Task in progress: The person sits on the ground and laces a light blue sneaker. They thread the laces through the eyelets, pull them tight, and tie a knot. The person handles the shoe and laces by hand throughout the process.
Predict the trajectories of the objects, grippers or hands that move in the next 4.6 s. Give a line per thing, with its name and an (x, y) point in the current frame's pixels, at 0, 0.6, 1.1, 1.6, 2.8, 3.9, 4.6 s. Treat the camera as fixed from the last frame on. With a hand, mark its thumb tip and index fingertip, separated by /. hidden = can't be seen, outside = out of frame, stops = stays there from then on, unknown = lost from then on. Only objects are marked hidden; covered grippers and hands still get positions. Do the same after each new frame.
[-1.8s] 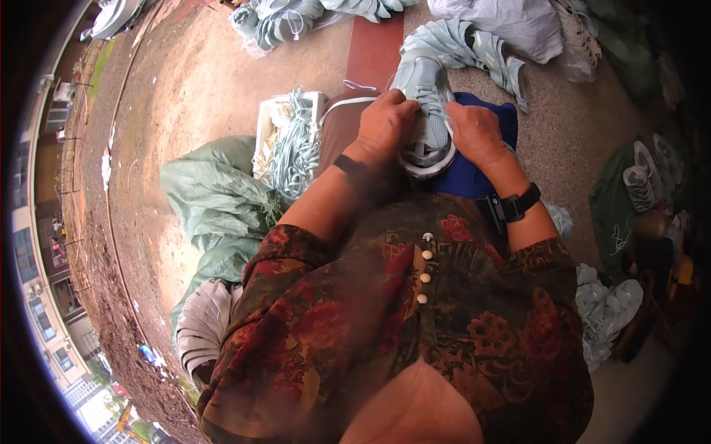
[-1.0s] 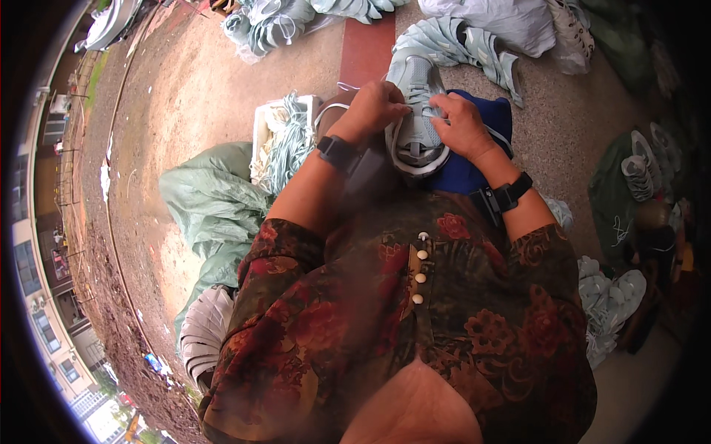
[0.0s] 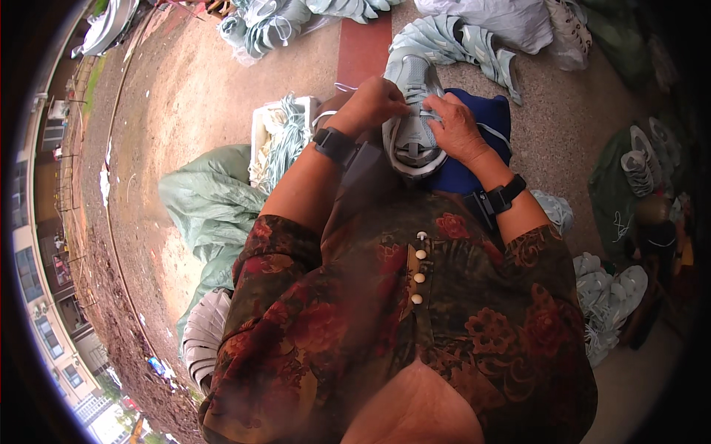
left hand: (406, 106)/(399, 106) (387, 120)/(389, 115) (318, 135)/(314, 135) (274, 199)/(274, 202) (391, 110)/(387, 115) (407, 119)/(406, 119) (430, 125)/(424, 126)
right hand: (433, 120)/(429, 105) (435, 119)/(434, 109) (490, 120)/(493, 123) (567, 184)/(567, 185) (466, 112)/(467, 114) (437, 114)/(444, 116) (442, 118)/(441, 118)

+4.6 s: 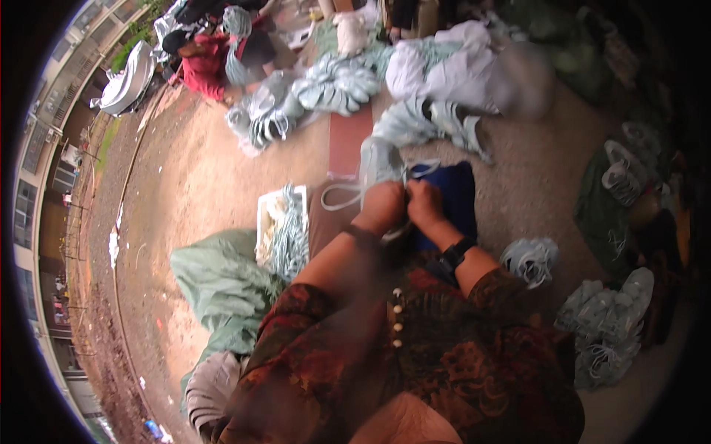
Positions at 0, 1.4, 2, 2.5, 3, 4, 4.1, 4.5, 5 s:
light blue shoelace: (388, 178) (384, 178) (383, 177) (387, 184) (391, 180) (388, 190) (389, 189) (388, 189) (383, 193)
left hand: (402, 197)/(398, 199) (369, 186)/(370, 182) (378, 198)/(373, 197) (371, 198)/(366, 198) (391, 199)/(387, 201) (295, 236)/(292, 236) (291, 240)/(289, 240) (294, 246)/(291, 248) (341, 200)/(336, 199)
right hand: (412, 190)/(411, 190) (390, 197)/(384, 188) (389, 195)/(386, 194) (417, 182)/(418, 183) (423, 162)/(422, 167) (488, 202)/(488, 200) (493, 204)/(493, 201) (503, 197)/(506, 198) (474, 242)/(481, 241)

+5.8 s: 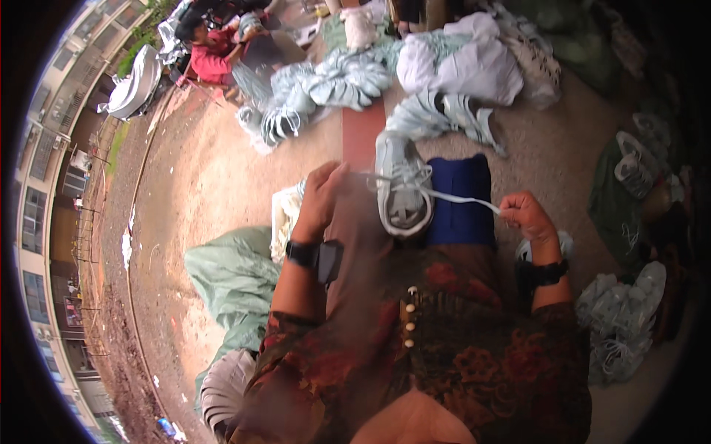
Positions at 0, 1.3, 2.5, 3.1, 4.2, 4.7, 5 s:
light blue shoelace: (403, 180) (404, 179) (403, 180) (401, 173) (399, 191) (385, 185) (386, 186)
left hand: (347, 166)/(350, 182) (321, 255)/(319, 257) (325, 242)/(322, 242) (415, 193)/(412, 192) (320, 212)/(323, 218) (295, 195)/(299, 199) (355, 197)/(353, 198)
right hand: (501, 212)/(506, 218) (442, 173)/(447, 179) (423, 181)/(431, 183) (427, 190)/(428, 192) (402, 206)/(403, 202) (396, 210)/(399, 209) (399, 204)/(401, 203)

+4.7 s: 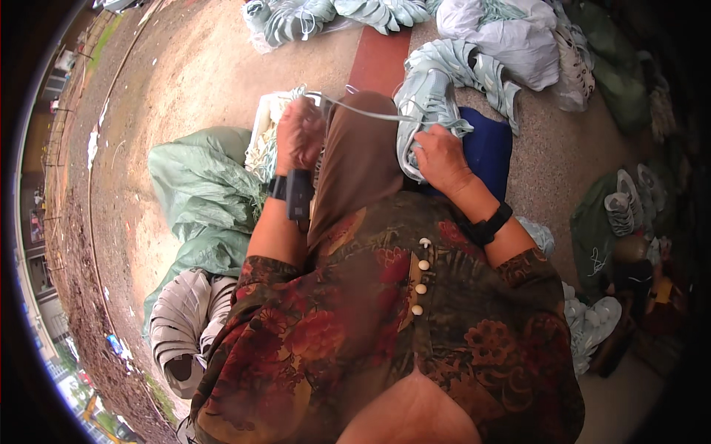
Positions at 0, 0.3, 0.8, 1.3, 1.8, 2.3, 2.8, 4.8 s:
light blue shoelace: (417, 117) (413, 118) (418, 116) (430, 110) (426, 106) (434, 113) hidden hidden
left hand: (304, 97)/(307, 104) (376, 119)/(373, 119) (409, 123)/(407, 120) (416, 138)/(410, 136) (413, 142)/(401, 135) (405, 130)/(396, 115) (395, 113)/(394, 112) (434, 151)/(443, 137)
right hand: (416, 148)/(420, 148) (419, 142)/(420, 142) (420, 141)/(412, 136) (419, 133)/(413, 129) (412, 138)/(412, 139) (430, 185)/(429, 178) (447, 166)/(451, 149) (531, 169)/(545, 154)

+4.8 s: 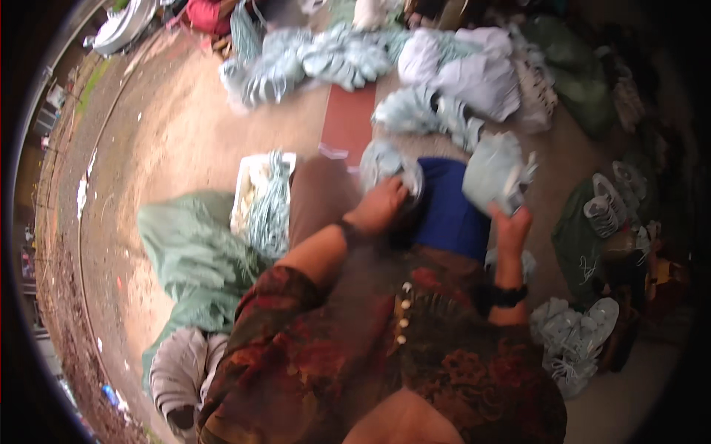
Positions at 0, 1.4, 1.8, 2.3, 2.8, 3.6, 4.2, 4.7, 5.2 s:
light blue unlaced sneaker upper: (497, 174) (404, 165) (395, 169) (399, 167) (397, 169) (402, 168) (396, 172) stops
left hand: (403, 202)/(410, 188) (392, 207)/(404, 185) (409, 221)/(410, 215) (402, 210)/(410, 200) (388, 189)/(391, 170) (406, 200)/(415, 189) (410, 204)/(414, 181) (380, 193)/(389, 168) (399, 192)/(404, 168)
right hand: (495, 204)/(508, 187) (418, 191)/(414, 188) (401, 167)/(417, 156) (394, 177)/(413, 158) (389, 190)/(410, 166) (406, 210)/(409, 169) (403, 205)/(407, 167) (402, 203)/(407, 165) (407, 198)/(416, 161)

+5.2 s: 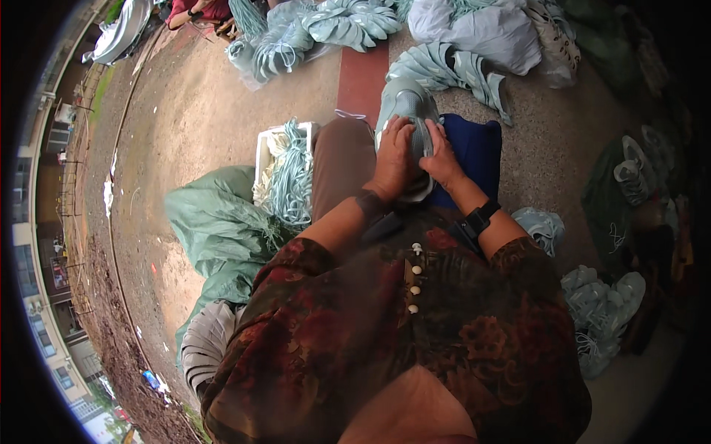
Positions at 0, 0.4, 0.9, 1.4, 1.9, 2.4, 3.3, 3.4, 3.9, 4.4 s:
light blue shoelace: hidden hidden hidden hidden (288, 183) (317, 162) (363, 169) (361, 174) (377, 166) (371, 152)
left hand: (410, 152)/(411, 126) (394, 138)/(390, 119) (330, 144)/(334, 134) (298, 188)/(293, 180) (293, 189)/(292, 191) (321, 167)/(322, 168) (298, 181)/(293, 183) (302, 183)/(298, 183) (423, 160)/(422, 145) (399, 133)/(396, 130)
right hand: (420, 158)/(426, 118) (418, 153)/(426, 117) (480, 148)/(486, 128) (489, 148)/(493, 130) (491, 147)/(494, 129) (442, 146)/(441, 118) (436, 160)/(437, 162) (430, 166)/(431, 167) (422, 160)/(427, 162) (411, 125)/(421, 120)

